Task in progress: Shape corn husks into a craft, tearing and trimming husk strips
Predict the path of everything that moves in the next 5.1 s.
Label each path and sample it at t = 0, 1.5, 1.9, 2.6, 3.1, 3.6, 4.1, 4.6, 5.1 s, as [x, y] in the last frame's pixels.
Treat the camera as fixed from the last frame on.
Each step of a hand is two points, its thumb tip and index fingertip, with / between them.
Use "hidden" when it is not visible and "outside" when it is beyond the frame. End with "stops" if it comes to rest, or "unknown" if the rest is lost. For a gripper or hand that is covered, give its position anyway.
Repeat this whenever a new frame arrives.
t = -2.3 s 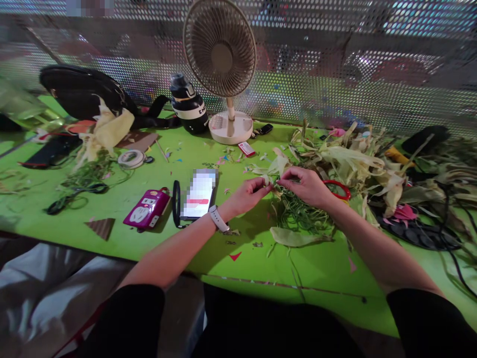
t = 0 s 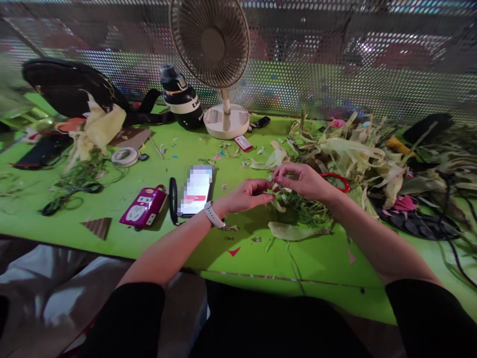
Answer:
small pale corn husk craft: [274, 191] [272, 179] [271, 180] stops
left hand: [275, 200]/[278, 194] [269, 180]/[270, 178] [268, 177]/[264, 173] [268, 178]/[264, 176] [268, 180]/[267, 183] stops
right hand: [273, 180]/[280, 185] [279, 178]/[278, 181] [278, 186]/[268, 177] [277, 181]/[275, 180] [275, 178]/[270, 178] [274, 177]/[268, 177] [274, 179]/[265, 179] stops

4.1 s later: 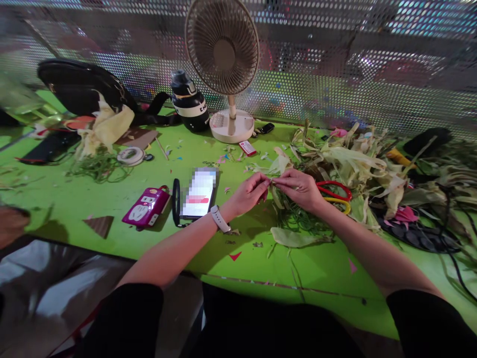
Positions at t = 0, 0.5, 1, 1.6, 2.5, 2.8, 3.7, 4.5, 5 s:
left hand: [273, 182]/[269, 188] [273, 185]/[271, 190] [274, 184]/[272, 190] [274, 183]/[271, 190] [273, 187]/[271, 192] [274, 184]/[271, 192] [275, 187]/[270, 191] [278, 184]/[276, 195] [280, 190]/[277, 197]
right hand: [277, 185]/[269, 184] [277, 186]/[269, 186] [277, 186]/[268, 186] [276, 188]/[267, 186] [275, 180]/[276, 181] [275, 180]/[275, 182] [276, 181]/[277, 184] stops

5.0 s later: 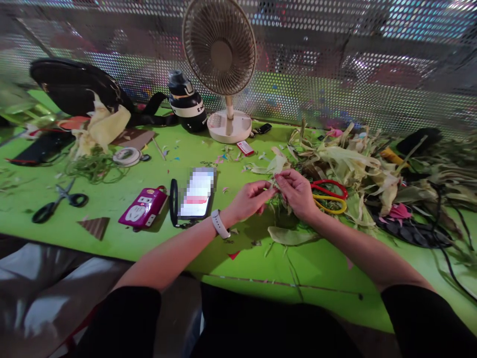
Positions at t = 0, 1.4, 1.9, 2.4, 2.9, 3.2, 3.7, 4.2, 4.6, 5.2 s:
small pale corn husk craft: [274, 185] [264, 178] [270, 182] [269, 178] [269, 179] [269, 181] [270, 178] [267, 171] stops
left hand: [278, 189]/[274, 196] [268, 176]/[265, 180] [272, 186]/[270, 194] [272, 187]/[270, 188] [271, 189]/[269, 189] [267, 190]/[268, 191] [275, 185]/[268, 188] [273, 183]/[265, 178] [274, 183]/[262, 184] [273, 184]/[262, 178]
right hand: [274, 178]/[277, 181] [265, 194]/[265, 196] [273, 181]/[275, 185] stops

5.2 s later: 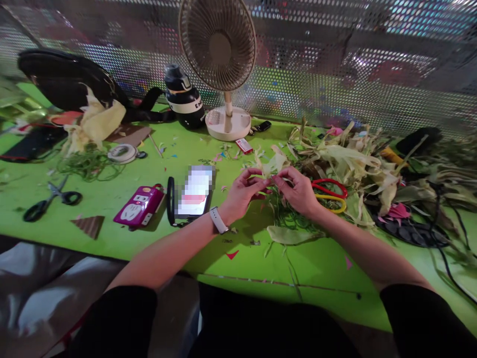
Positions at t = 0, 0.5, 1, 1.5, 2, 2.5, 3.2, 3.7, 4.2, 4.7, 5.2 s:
small pale corn husk craft: [267, 173] [267, 174] [267, 177] [268, 178] [272, 177] [264, 171] [275, 181] [274, 181] [271, 181] [274, 190] [272, 206]
left hand: [272, 183]/[261, 176] [267, 176]/[261, 175] [265, 176]/[257, 177] [268, 180]/[256, 163] [272, 184]/[259, 165] [259, 170]/[248, 155] [275, 192]/[273, 173] [268, 181]/[265, 164] [269, 183]/[265, 165] [271, 196]/[275, 174] [272, 210]/[282, 173]
right hand: [274, 178]/[276, 182] [272, 178]/[277, 182] [273, 175]/[279, 181] [273, 178]/[276, 182] [275, 175]/[277, 177] [271, 183]/[271, 179] [277, 175]/[277, 177] [279, 170]/[276, 174] [275, 188]/[275, 187] [285, 192]/[286, 194] [267, 190]/[268, 191]

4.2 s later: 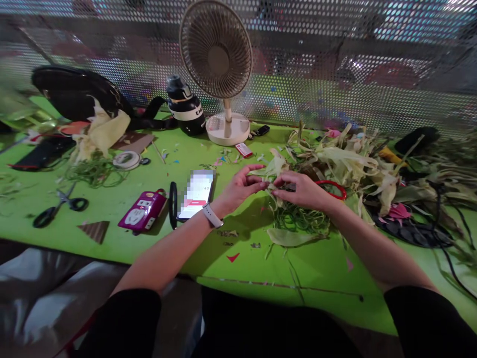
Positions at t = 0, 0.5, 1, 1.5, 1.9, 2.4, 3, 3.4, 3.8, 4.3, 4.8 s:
small pale corn husk craft: [271, 184] [274, 193] [272, 208] [278, 185] [278, 184] [277, 186] [278, 184] [278, 186] [272, 182] [271, 177] [273, 178]
left hand: [268, 186]/[265, 168] [271, 198]/[274, 177] [272, 212]/[281, 175] [270, 190]/[270, 176] [270, 187]/[270, 175] [272, 186]/[271, 181] [273, 188]/[270, 186] [273, 189]/[269, 184] [266, 180]/[261, 176] [266, 180]/[262, 176] [270, 186]/[262, 180]
right hand: [275, 191]/[275, 189] [284, 195]/[286, 197] [266, 193]/[267, 194] [275, 180]/[277, 182] [278, 178]/[279, 179] [278, 179]/[279, 178] [277, 179]/[279, 179] [276, 177]/[279, 176] [280, 181]/[280, 176] [287, 173]/[291, 176] [280, 180]/[286, 176]

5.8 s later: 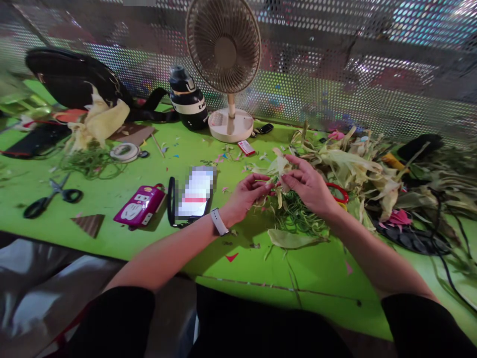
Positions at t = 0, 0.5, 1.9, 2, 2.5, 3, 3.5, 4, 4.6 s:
right hand: [281, 176]/[279, 166] [275, 186]/[280, 176] [280, 179]/[275, 179] [279, 180]/[274, 180] [281, 180]/[278, 179] [276, 183]/[272, 184] [277, 181]/[274, 183] [277, 183]/[275, 185] [278, 185]/[273, 188]

